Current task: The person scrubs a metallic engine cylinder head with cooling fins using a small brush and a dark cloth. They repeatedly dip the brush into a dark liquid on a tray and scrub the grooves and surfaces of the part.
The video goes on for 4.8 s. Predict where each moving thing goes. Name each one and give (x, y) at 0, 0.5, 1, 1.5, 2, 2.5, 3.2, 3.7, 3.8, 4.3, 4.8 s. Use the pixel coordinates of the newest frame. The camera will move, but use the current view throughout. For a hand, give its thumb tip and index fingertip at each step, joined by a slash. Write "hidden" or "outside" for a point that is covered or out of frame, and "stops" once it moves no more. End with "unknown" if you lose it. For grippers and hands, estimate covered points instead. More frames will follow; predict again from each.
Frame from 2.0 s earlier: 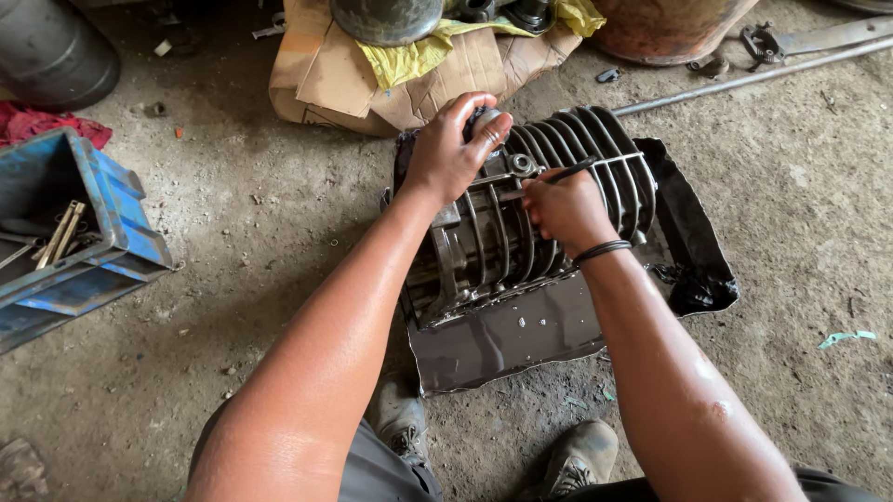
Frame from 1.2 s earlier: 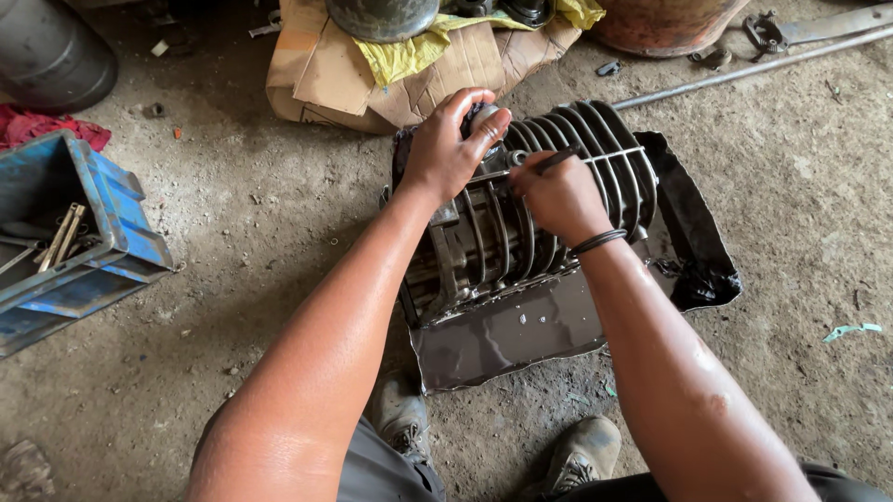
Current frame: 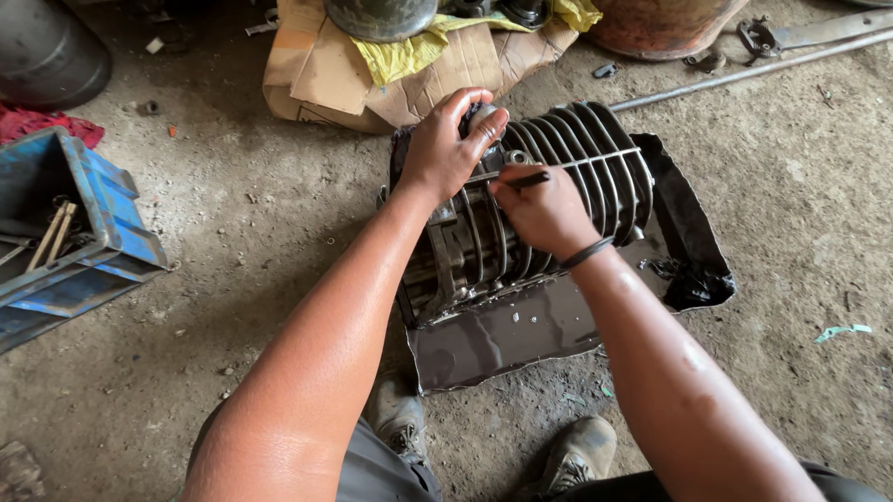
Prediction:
small black-handled brush: (525, 181) (544, 159) (518, 142) (525, 144) (538, 151) (536, 163) (526, 178) (526, 176) (535, 170) (521, 185) (518, 184)
right hand: (500, 181)/(506, 180) (512, 162)/(522, 171) (499, 164)/(512, 186) (509, 152)/(524, 161) (511, 163)/(518, 177) (505, 180)/(514, 187) (509, 180)/(514, 181) (508, 180)/(514, 183) (505, 187)/(511, 187) (497, 190)/(506, 192) (502, 181)/(507, 186)

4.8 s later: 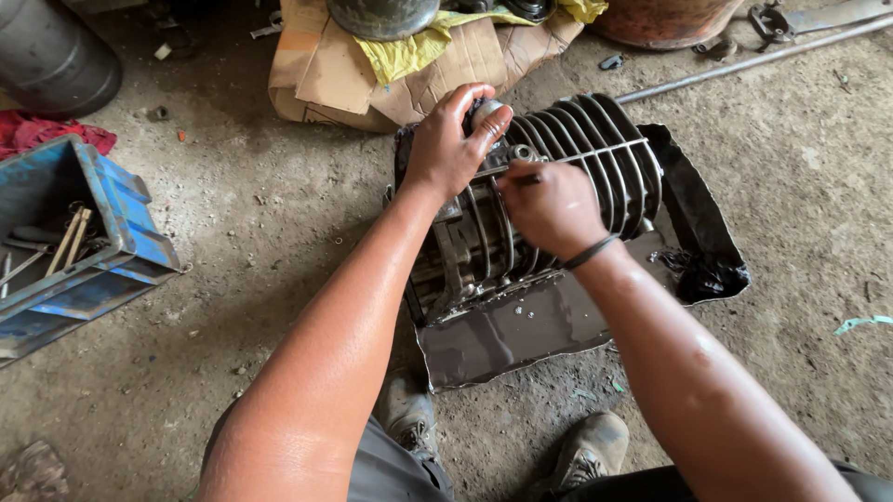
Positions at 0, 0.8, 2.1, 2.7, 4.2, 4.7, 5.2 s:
small black-handled brush: (525, 180) (519, 223) (538, 247) (534, 254) (554, 220) (559, 234) (546, 249)
right hand: (508, 176)/(514, 181) (506, 200)/(517, 210) (525, 245)/(522, 226) (528, 240)/(516, 231) (539, 213)/(534, 231) (537, 219)/(537, 234) (529, 218)/(531, 230)

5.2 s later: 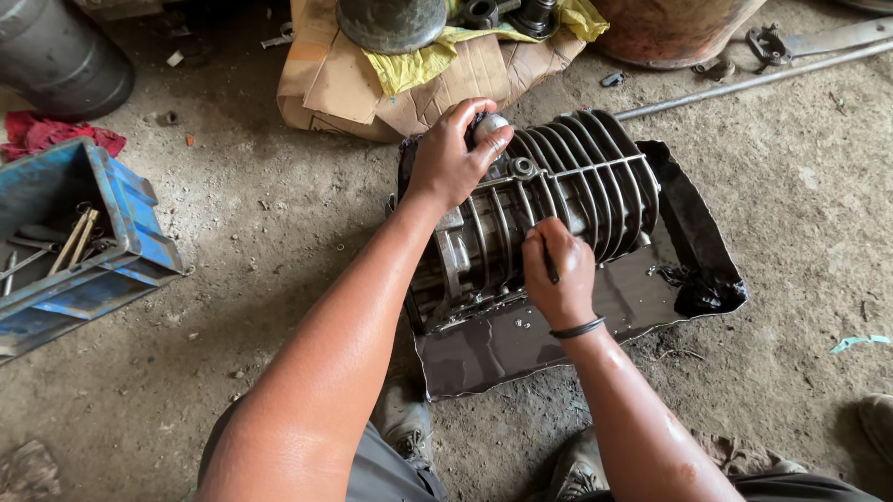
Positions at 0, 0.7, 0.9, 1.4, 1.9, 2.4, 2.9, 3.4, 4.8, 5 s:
small black-handled brush: (548, 261) (543, 265) (532, 269) (543, 260) (545, 269) (562, 264) (532, 271) (536, 251) hidden hidden
right hand: (532, 231)/(533, 242) (528, 235)/(530, 245) (523, 237)/(528, 250) (531, 235)/(530, 244) (531, 237)/(534, 252) (532, 255)/(534, 241) (541, 259)/(530, 239) (537, 255)/(536, 231) (528, 263)/(531, 228) (524, 265)/(532, 225)

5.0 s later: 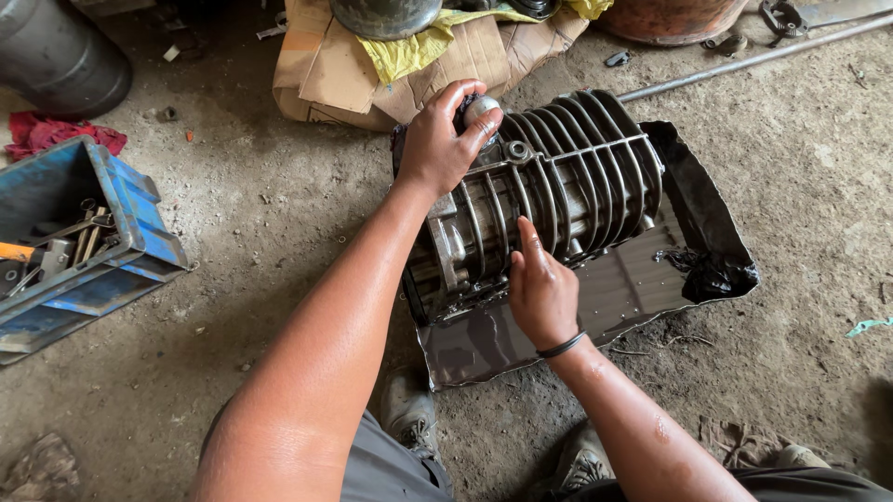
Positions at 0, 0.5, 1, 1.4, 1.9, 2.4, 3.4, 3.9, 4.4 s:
right hand: (519, 253)/(526, 212) (520, 257)/(515, 220) (514, 260)/(510, 218) (533, 255)/(521, 221) (525, 260)/(511, 224) (532, 257)/(517, 222) (532, 265)/(525, 222) (545, 257)/(518, 221) (527, 238)/(520, 216)

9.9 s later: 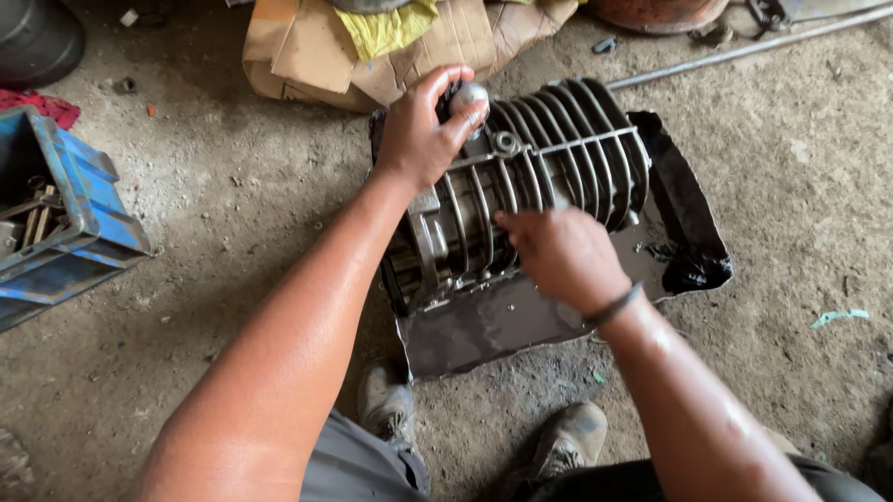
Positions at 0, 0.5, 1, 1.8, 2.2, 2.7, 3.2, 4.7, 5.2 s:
right hand: (514, 223)/(497, 213) (517, 217)/(503, 206) (510, 222)/(500, 198) (504, 203)/(488, 189) (516, 186)/(501, 180) (510, 190)/(497, 172) (501, 195)/(491, 165) (553, 211)/(539, 194) (549, 230)/(535, 212)

